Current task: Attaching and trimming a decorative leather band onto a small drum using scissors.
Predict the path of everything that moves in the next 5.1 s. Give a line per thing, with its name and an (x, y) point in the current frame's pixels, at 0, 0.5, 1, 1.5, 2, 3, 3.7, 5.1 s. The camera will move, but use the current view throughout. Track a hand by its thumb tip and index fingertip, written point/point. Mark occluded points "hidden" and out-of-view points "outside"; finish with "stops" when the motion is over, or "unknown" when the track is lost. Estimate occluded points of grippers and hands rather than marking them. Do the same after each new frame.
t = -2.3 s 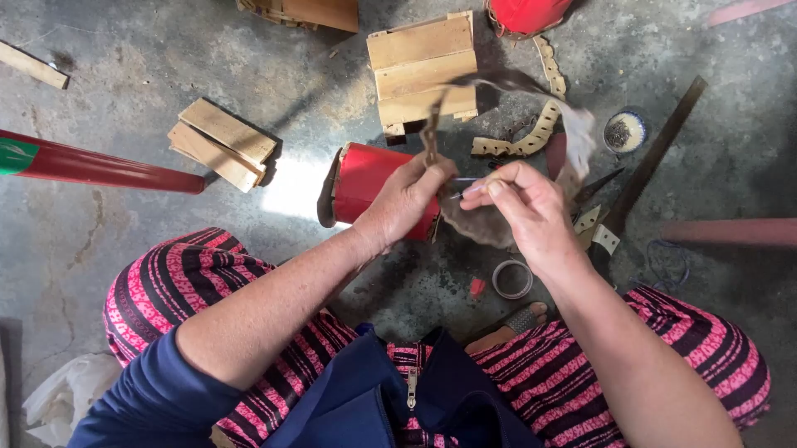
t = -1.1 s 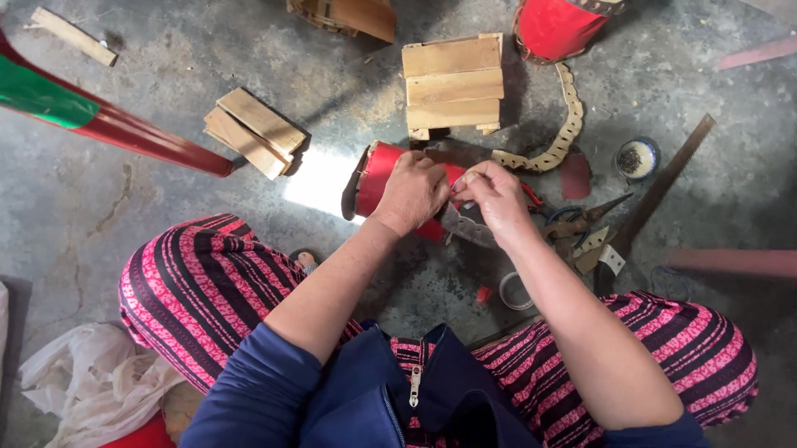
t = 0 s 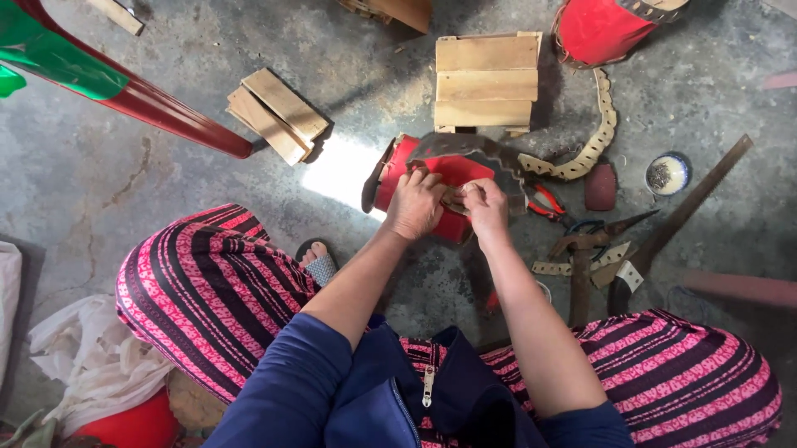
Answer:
dark perforated leather band: (467, 168) (464, 165) (457, 178) (457, 183) (457, 176) (455, 192) (458, 193) (448, 188)
right hand: (470, 186)/(464, 188) (461, 190)/(457, 189) (452, 189)/(455, 195) (446, 194)/(460, 208) (454, 203)/(453, 201) (459, 198)/(460, 199) (453, 203)/(448, 219) (461, 209)/(463, 219)

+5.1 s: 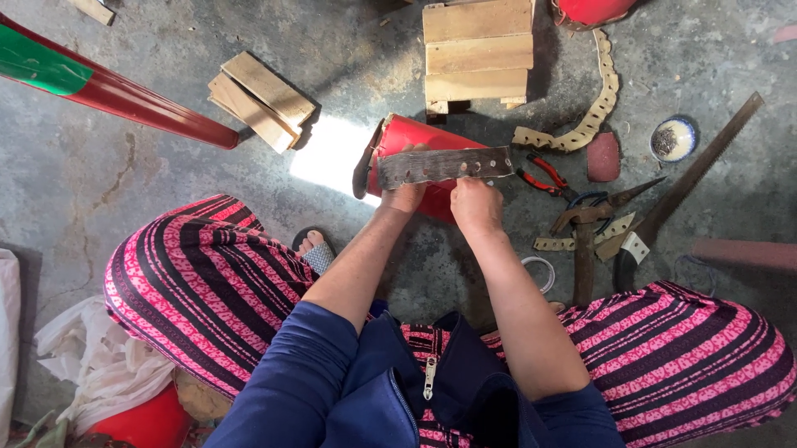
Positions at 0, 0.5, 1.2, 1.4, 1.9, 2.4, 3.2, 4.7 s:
dark perforated leather band: (446, 167) (449, 165) (445, 169) (440, 181) stops
right hand: (460, 188)/(463, 199) (463, 190)/(462, 192) (457, 195)/(458, 193) (457, 193)/(459, 200) (451, 193)/(447, 197) (451, 189)/(449, 188) (436, 166)/(437, 164) (439, 163)/(448, 177)

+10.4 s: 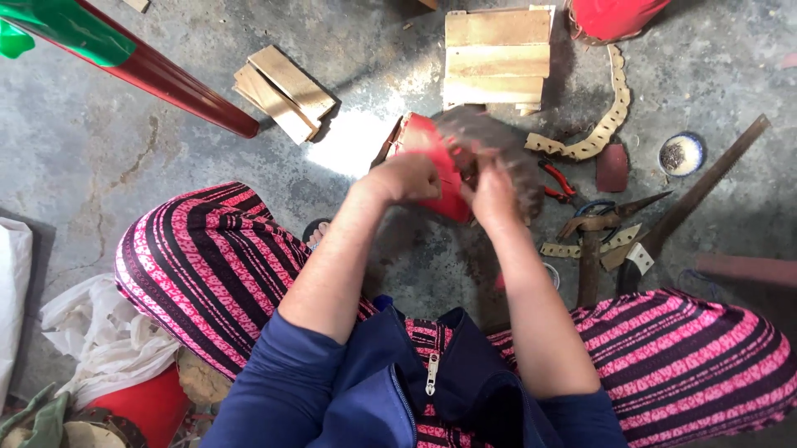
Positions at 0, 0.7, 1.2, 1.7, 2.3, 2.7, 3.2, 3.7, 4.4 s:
dark perforated leather band: (492, 162) (530, 165) (573, 188) (542, 187) (503, 192) (472, 205) (474, 204) (538, 202) (612, 157)
small red drum with hide head: (430, 167) (430, 167) (432, 165) (431, 164) (439, 163) (434, 126) (446, 137) (457, 146) (474, 169)
left hand: (434, 193)/(435, 194) (337, 160)/(322, 172) (362, 159)/(366, 173) (360, 161)/(376, 168) (381, 156)/(386, 160) (390, 123)/(365, 107) (399, 134)/(372, 117) (428, 140)/(398, 110) (456, 171)/(408, 140)
right hand: (456, 187)/(478, 174) (560, 187)/(553, 150) (606, 176)/(603, 175) (550, 167)/(551, 166) (510, 170)/(507, 175) (501, 178)/(503, 184) (507, 192)/(504, 192) (584, 197)/(580, 193) (661, 178)/(676, 147)

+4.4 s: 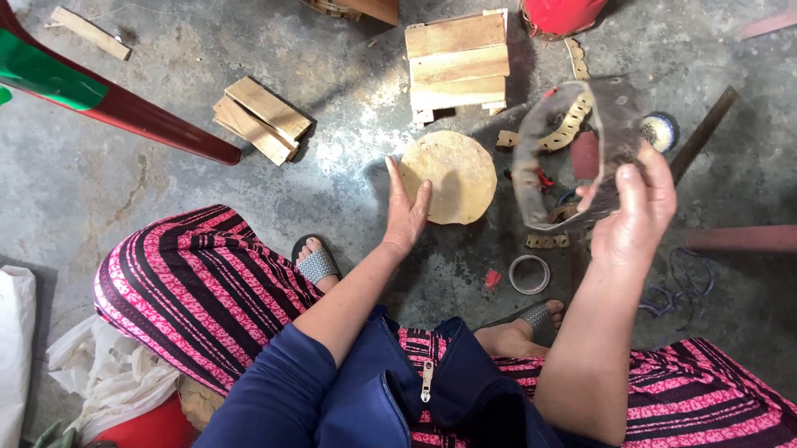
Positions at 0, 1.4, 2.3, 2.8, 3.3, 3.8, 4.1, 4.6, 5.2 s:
dark perforated leather band: (575, 154) (445, 179) (452, 179) (456, 179) (454, 178) (456, 183) stops
left hand: (432, 181)/(386, 156) (404, 166)/(398, 137) (405, 183)/(410, 134) (399, 181)/(417, 138) (419, 153)/(418, 145) (412, 156)/(423, 139) (410, 156)/(423, 142) (412, 158)/(421, 146) (455, 206)/(444, 158)
right hand: (624, 171)/(634, 139) (481, 170)/(493, 156) (495, 181)/(494, 171) (509, 180)/(504, 171) (502, 179)/(500, 168) (503, 171)/(500, 161) (508, 172)/(502, 164) (505, 175)/(499, 169) (500, 178)/(496, 169)

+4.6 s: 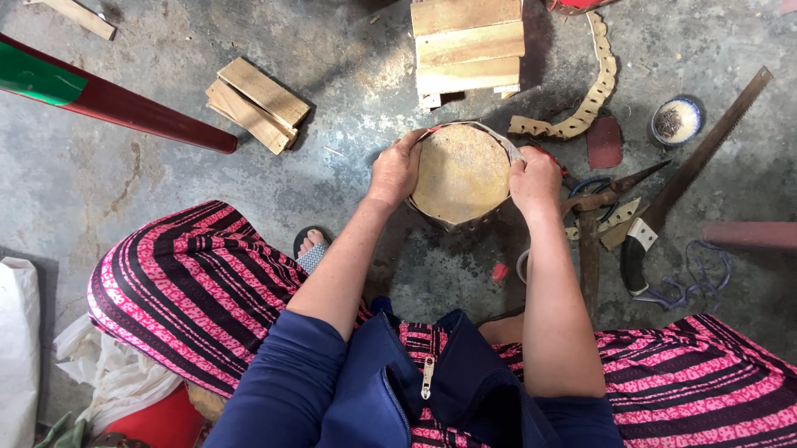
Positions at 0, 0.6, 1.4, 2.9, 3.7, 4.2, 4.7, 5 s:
left hand: (419, 147)/(429, 133) (466, 198)/(453, 147) (486, 228)/(470, 170) (473, 227)/(474, 169) (472, 221)/(476, 167) (474, 207)/(475, 167) (456, 163)/(451, 128) (432, 126)/(432, 119)
right hand: (518, 163)/(512, 156) (512, 167)/(509, 157) (500, 189)/(510, 179) (508, 198)/(513, 193) (505, 212)/(513, 203) (495, 214)/(507, 197) (526, 169)/(532, 158) (525, 145)/(515, 135)

